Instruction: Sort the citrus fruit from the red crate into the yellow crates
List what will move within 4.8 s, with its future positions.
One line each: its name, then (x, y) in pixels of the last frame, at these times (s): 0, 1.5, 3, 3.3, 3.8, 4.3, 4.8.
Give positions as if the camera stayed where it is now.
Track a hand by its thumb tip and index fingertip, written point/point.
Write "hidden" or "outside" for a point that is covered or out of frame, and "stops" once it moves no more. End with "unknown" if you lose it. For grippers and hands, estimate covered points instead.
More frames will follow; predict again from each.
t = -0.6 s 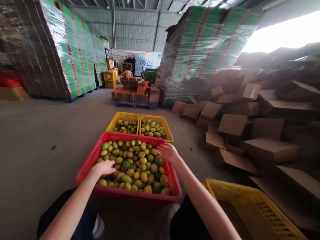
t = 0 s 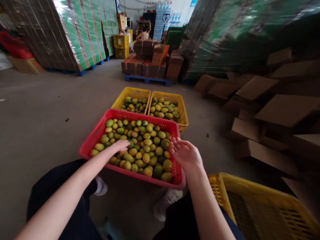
large green citrus fruit: hidden (173, 144) (152, 136) (155, 139) (157, 141) (163, 139) (153, 144)
yellow-green citrus fruit: hidden hidden (131, 129) (137, 132) stops
left hand: (127, 148)/(130, 147) (145, 134)/(150, 133) (137, 139)/(132, 122) (140, 136)/(140, 123) (138, 137)/(139, 125) (143, 140)/(140, 125) (140, 140)/(140, 125)
right hand: (178, 142)/(179, 138) (174, 136)/(171, 136) (148, 144)/(155, 129) (152, 146)/(161, 134) (150, 147)/(167, 137) (154, 142)/(166, 130) (151, 147)/(156, 138)

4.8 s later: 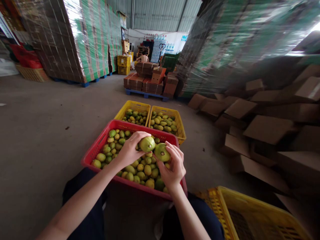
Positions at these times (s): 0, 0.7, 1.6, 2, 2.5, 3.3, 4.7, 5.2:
large green citrus fruit: (162, 153) (158, 150) (162, 146) (159, 153) (150, 150) (148, 155) (150, 154) (159, 157)
yellow-green citrus fruit: (147, 144) (142, 143) (147, 142) (139, 145) (141, 154) (133, 143) (138, 148) (139, 148)
left hand: (149, 149)/(151, 136) (140, 131)/(148, 146) (147, 149)/(149, 135) (138, 135)/(145, 140) (140, 144)/(146, 140) (128, 131)/(133, 138) (135, 141)/(139, 141) (134, 140)/(141, 140)
right hand: (160, 156)/(166, 148) (164, 142)/(154, 148) (162, 151)/(166, 139) (162, 144)/(160, 147) (145, 151)/(148, 142) (142, 157)/(149, 146) (152, 145)/(150, 149) (161, 146)/(158, 148)

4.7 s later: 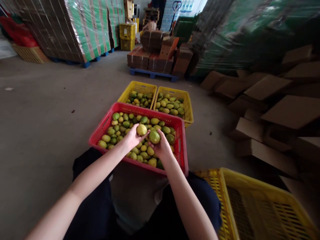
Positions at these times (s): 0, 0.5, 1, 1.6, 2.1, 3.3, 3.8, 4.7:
large green citrus fruit: (154, 137) (163, 139) (164, 143) (160, 145) (161, 138) (167, 133) (168, 133) (163, 134)
yellow-green citrus fruit: (142, 130) (143, 130) (143, 133) (144, 132) (146, 130) (148, 129) stops
left hand: (139, 123)/(143, 123) (138, 122)/(145, 123) (141, 129)/(147, 126) (141, 126)/(148, 125) (142, 126)/(150, 127) (153, 137)/(148, 125) (145, 120)/(147, 125) (146, 123)/(148, 126)
right hand: (156, 127)/(154, 131) (166, 128)/(163, 131) (166, 134)/(163, 135) (164, 138)/(159, 137) (164, 136)/(158, 134) (161, 137)/(171, 130) (170, 130)/(169, 129) (165, 130)/(165, 130)

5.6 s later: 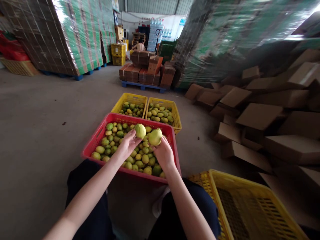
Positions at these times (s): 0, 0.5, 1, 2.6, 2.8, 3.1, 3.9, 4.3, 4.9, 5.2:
large green citrus fruit: (155, 137) (154, 139) (154, 138) (136, 177) (144, 177) (162, 110) hidden hidden hidden hidden
large yellow citrus fruit: hidden hidden hidden hidden hidden hidden hidden (146, 131) (164, 124) (160, 145)
left hand: (136, 131)/(138, 129) (138, 131)/(139, 131) (138, 131)/(141, 130) (128, 158)/(126, 157) (120, 167)/(120, 162) (124, 162)/(124, 156) (119, 157)/(119, 152) (120, 155)/(120, 149) (117, 155)/(116, 150) (113, 150)/(114, 146)
right hand: (160, 137)/(158, 134) (159, 137)/(155, 136) (161, 135)/(156, 134) (133, 167)/(133, 171) (137, 167)/(135, 169) (169, 115)/(166, 116) (147, 132)/(146, 129) (146, 133)/(146, 128) (162, 121)/(160, 120) (158, 140)/(158, 140)

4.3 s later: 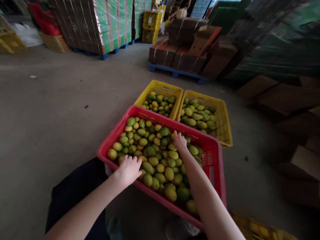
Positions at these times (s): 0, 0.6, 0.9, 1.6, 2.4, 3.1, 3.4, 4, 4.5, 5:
large yellow citrus fruit: (175, 137) (235, 160) (213, 191) (221, 194) (207, 196) (228, 212) (224, 211) (192, 186) (221, 205) (215, 192)
pale green oval citrus fruit: hidden hidden hidden hidden (178, 162) (192, 190) (189, 188) (174, 175) (187, 180) (189, 177)
left hand: (140, 170)/(140, 160) (135, 168)/(134, 159) (131, 155)/(132, 149) unknown
right hand: (174, 140)/(175, 132) (234, 154)/(224, 148) (214, 183)/(208, 178) (228, 186)/(216, 179) (204, 203)/(208, 178) (202, 206)/(248, 216) (198, 208)/(241, 207) (200, 172)/(185, 175) (201, 196)/(246, 207) (199, 196)/(225, 186)

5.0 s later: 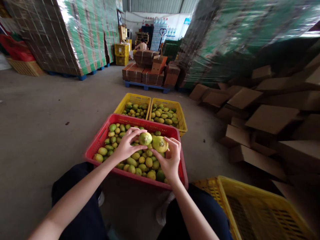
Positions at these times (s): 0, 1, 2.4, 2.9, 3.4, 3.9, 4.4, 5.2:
large yellow citrus fruit: (160, 144) (157, 148) (155, 150) (157, 147) (156, 146) (161, 142) (159, 145) (160, 137)
pale green oval citrus fruit: (146, 139) (139, 141) (134, 142) (140, 140) (141, 141) (143, 139) (145, 143) (142, 131)
left hand: (147, 147)/(146, 132) (138, 131)/(145, 135) (134, 136)/(139, 139) (136, 135)/(143, 140) (137, 136)/(145, 141) (146, 146)/(146, 133) (146, 150)/(147, 136) (136, 132)/(137, 127)
right hand: (154, 149)/(163, 139) (163, 139)/(156, 141) (156, 142)/(154, 145) (161, 142)/(155, 145) (161, 141)/(152, 145) (157, 145)/(166, 135) (157, 149)/(162, 139) (166, 141)/(164, 138)

